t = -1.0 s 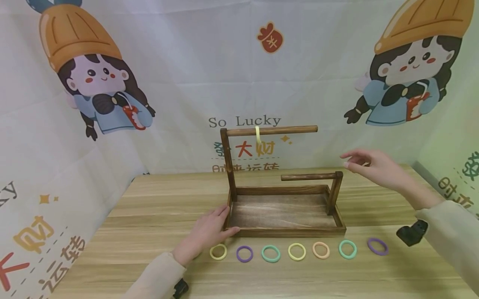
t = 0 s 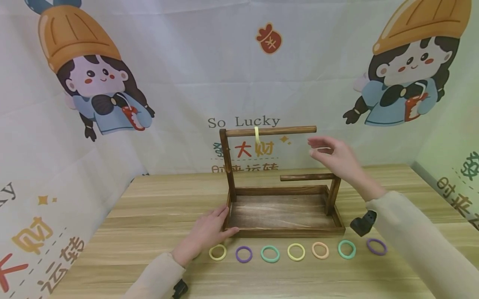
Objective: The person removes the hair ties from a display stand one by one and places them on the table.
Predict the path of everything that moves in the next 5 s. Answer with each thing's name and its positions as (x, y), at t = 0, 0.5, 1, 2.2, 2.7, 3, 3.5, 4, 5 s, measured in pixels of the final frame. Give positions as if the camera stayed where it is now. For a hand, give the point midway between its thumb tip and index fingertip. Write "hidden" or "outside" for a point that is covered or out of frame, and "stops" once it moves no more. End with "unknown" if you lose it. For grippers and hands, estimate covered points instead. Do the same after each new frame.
pale yellow hair tie: (257, 135) (257, 135) (257, 135) (257, 135) (256, 135) (258, 135) (269, 132) (283, 130) (304, 128)
right hand: (298, 145) (280, 135) (265, 128) (249, 134) (247, 136) (248, 136) (258, 133) (271, 131) (290, 130)

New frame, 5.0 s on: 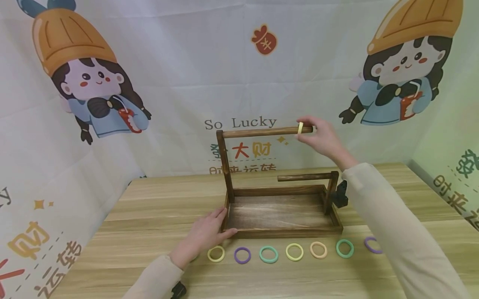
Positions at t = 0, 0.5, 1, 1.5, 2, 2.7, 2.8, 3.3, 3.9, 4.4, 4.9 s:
pale yellow hair tie: (300, 129) (311, 128) (322, 130) (329, 137) (343, 149) (360, 171) (363, 175) (374, 193) (391, 214) (394, 230) hidden
right hand: (286, 130) (296, 130) (305, 130) (314, 134) (327, 145) (342, 166) (344, 170) (355, 186) (371, 205) (374, 219) unknown

